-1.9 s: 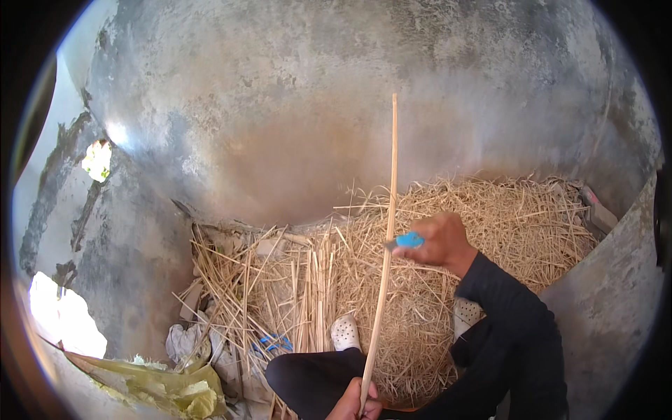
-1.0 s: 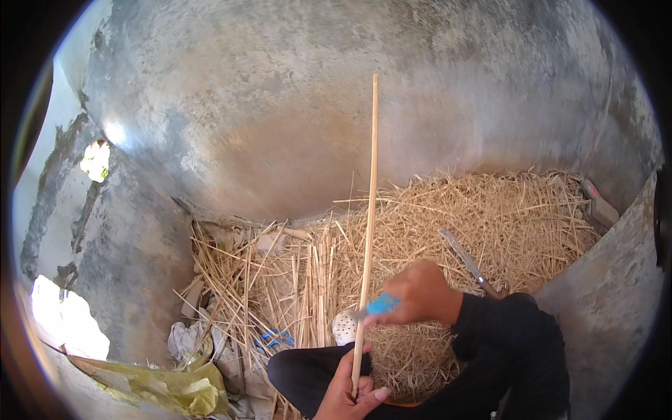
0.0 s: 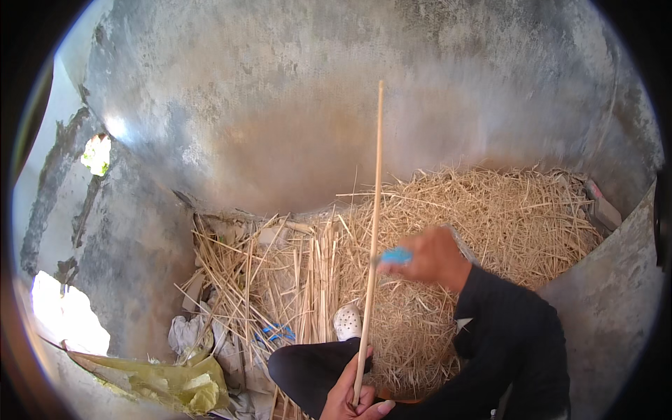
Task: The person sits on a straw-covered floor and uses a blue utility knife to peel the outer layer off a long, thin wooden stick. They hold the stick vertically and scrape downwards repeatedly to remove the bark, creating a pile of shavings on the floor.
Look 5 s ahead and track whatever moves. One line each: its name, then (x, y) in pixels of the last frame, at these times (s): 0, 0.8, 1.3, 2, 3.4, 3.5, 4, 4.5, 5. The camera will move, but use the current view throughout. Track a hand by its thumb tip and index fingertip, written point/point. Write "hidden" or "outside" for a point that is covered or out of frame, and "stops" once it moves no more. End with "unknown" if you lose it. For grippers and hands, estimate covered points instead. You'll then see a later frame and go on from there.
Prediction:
long thin wooden stick: (374, 244) (391, 249) (374, 249) (363, 246) (364, 242) (370, 248) (382, 258) (365, 254) (372, 256)
blue utility knife: (395, 256) (415, 218) (388, 278) (374, 304) (382, 296) (385, 272) (403, 234) (373, 308) (387, 260)
left hand: (395, 398)/(369, 349) (403, 411)/(379, 358) (393, 397)/(365, 354) (386, 386)/(358, 348) (390, 394)/(361, 354) (390, 396)/(362, 357) (394, 399)/(368, 361) (382, 388)/(355, 352) (385, 393)/(361, 355)
right hand: (382, 276)/(416, 263) (399, 222)/(432, 220) (374, 298)/(405, 278) (364, 322)/(397, 297) (372, 296)/(406, 281) (373, 296)/(404, 278) (385, 258)/(418, 253) (362, 319)/(395, 300) (376, 272)/(408, 263)

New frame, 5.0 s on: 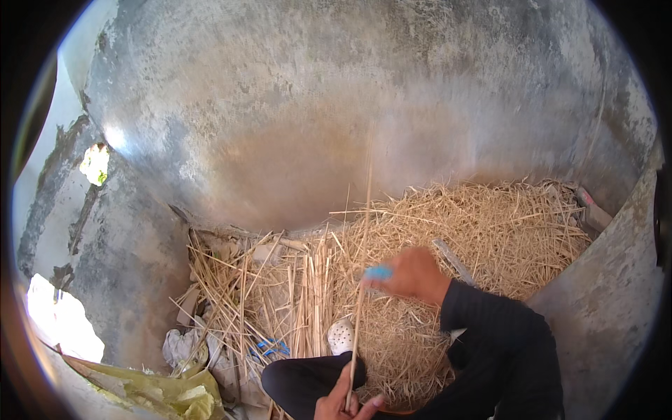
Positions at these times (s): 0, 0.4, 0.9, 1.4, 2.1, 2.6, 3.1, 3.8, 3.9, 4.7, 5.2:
long thin wooden stick: (363, 269) (372, 279) (376, 276) (380, 272) (388, 268) (382, 270) (390, 298) (444, 332) (378, 347) (377, 273) (373, 273)
blue utility knife: (378, 273) (389, 261) (399, 243) (391, 295) (407, 261) (408, 255) (423, 221) hidden hidden (397, 267) (388, 300)
left hand: (379, 399)/(355, 363) (373, 401)/(358, 371) (368, 398)/(362, 375) (365, 386)/(360, 362) (364, 355)/(363, 331) (366, 374)/(360, 352) (360, 400)/(364, 382) outside/(351, 417) outside/(348, 411) (371, 376)/(369, 355) (373, 387)/(372, 368)
right hand: (368, 284)/(399, 276) (377, 264)/(407, 262) (382, 264)/(411, 261) (380, 299)/(404, 285) (393, 274)/(424, 258) (393, 270)/(423, 250) (408, 233)/(437, 232) (495, 180)/(510, 197) (499, 181)/(509, 197) (383, 281)/(413, 273) (377, 309)/(401, 297)

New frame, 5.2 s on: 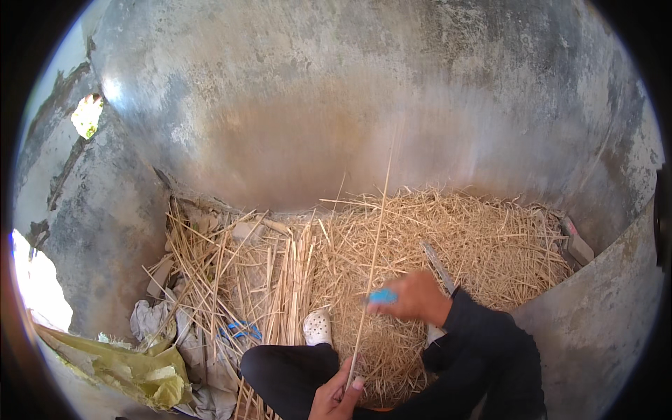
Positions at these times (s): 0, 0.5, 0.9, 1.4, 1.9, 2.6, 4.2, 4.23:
long thin wooden stick: (373, 268) (372, 267) (382, 269) (379, 269) (354, 251) (381, 268) (411, 325) (393, 333)
blue utility knife: (382, 297) (383, 293) (396, 265) (408, 241) (395, 298) (385, 304) hidden hidden
left hand: (365, 385)/(362, 365) (365, 392)/(360, 372) (366, 392)/(360, 373) (359, 402)/(357, 383) (352, 382)/(348, 358) (360, 400)/(356, 381) outside/(358, 408) outside/(356, 403)
right hand: (372, 304)/(394, 295) (370, 307)/(397, 290) (383, 280)/(408, 273) (391, 259)/(418, 260) (381, 311)/(406, 296) (375, 314)/(401, 299) (490, 186)/(492, 206) (484, 190)/(487, 209)

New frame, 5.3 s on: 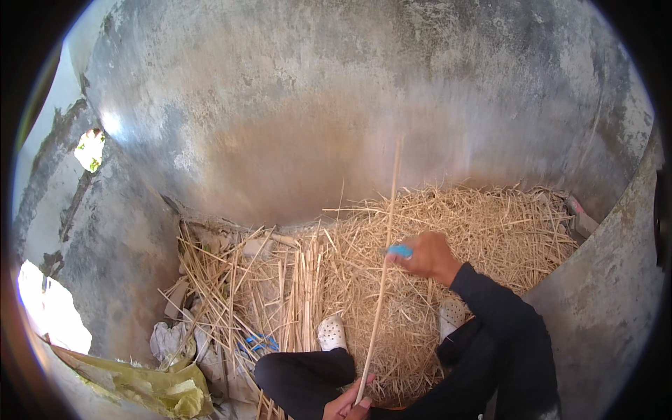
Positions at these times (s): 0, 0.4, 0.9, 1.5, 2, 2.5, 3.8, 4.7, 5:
long thin wooden stick: (383, 278) (381, 278) (426, 296) (385, 236) (385, 243) (375, 256) (374, 279) (384, 268) (376, 267)
blue utility knife: (398, 251) (397, 260) (455, 190) (404, 238) (411, 229) (393, 264) (388, 291) (397, 272) (390, 289)
left hand: (371, 400)/(371, 378) (373, 407)/(370, 386) outside/(371, 410) (373, 342)/(383, 327) (369, 279)/(375, 286) (362, 302)/(363, 312) (374, 369)/(376, 363) (373, 384)/(377, 374) (370, 380)/(373, 372)
right hand: (388, 261)/(412, 256) (393, 256)/(415, 255) (439, 184)/(451, 202) (384, 243)/(393, 260) (396, 232)/(409, 241) (381, 267)/(408, 261) (378, 295)/(403, 286) (388, 282)/(409, 273) (379, 295)/(404, 286)

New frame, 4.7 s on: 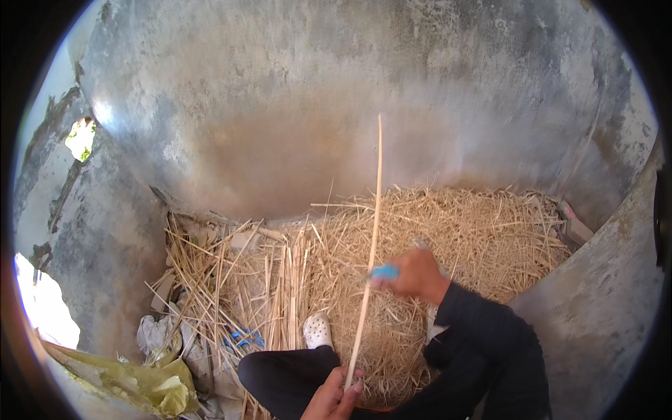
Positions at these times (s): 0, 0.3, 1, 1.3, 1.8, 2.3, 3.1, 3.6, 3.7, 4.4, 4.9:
long thin wooden stick: (371, 268) (363, 267) (379, 276) (390, 278) (357, 273) (352, 273) (371, 268) (412, 287) (420, 294) (356, 266) (354, 266)
blue utility knife: (384, 272) (377, 289) (400, 237) (421, 209) (380, 261) (374, 254) (398, 217) (457, 180) (468, 185) (368, 305) (376, 260)
left hand: (358, 387)/(362, 376) (354, 383)/(358, 375) (359, 389)/(359, 378) (360, 399)/(359, 384) (351, 373)/(353, 375) (347, 367)/(347, 358) (358, 388)/(358, 375) (362, 413)/(364, 397) (359, 418)/(363, 405) (350, 377)/(345, 353) (344, 375)/(345, 355)
right hand: (374, 282)/(397, 273) (365, 296)/(391, 286) (385, 244)/(405, 248) (400, 214)/(420, 231) (363, 283)/(392, 276) (352, 285)/(381, 273) (381, 234)/(409, 230) (447, 170)/(458, 192) (462, 174)/(470, 195) (362, 322)/(386, 300) (362, 278)/(391, 269)

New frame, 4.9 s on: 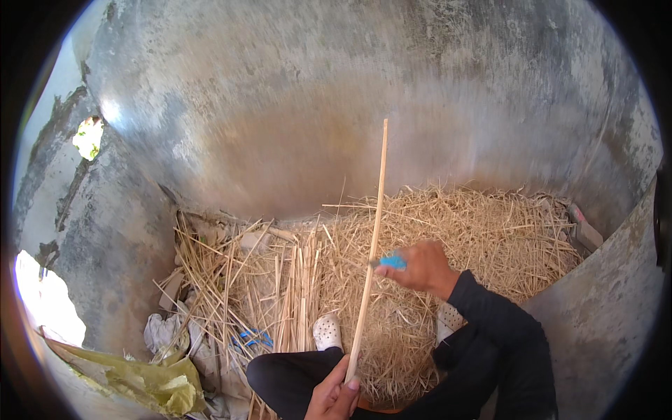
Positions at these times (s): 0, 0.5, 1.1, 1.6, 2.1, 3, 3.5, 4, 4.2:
long thin wooden stick: (371, 269) (378, 267) (382, 270) (393, 281) (377, 268) (381, 253) (390, 266) (420, 283) (438, 285)
blue utility knife: (392, 262) (400, 243) (407, 223) (421, 192) (417, 226) (392, 268) (412, 223) (453, 196) (445, 205)
left hand: (358, 380)/(359, 359) (366, 385)/(359, 358) (369, 392)/(363, 366) (375, 405)/(369, 376) (358, 392)/(359, 365) (359, 389)/(359, 362) (361, 393)/(365, 368) (370, 412)/(375, 382) (378, 414)/(376, 384)
right hand: (377, 281)/(406, 272) (385, 257)/(417, 246) (392, 235)/(422, 228) (415, 191)/(436, 198) (404, 231)/(421, 236) (384, 262)/(408, 258) (399, 234)/(415, 238) (437, 190)/(449, 209) (464, 173)/(469, 195)

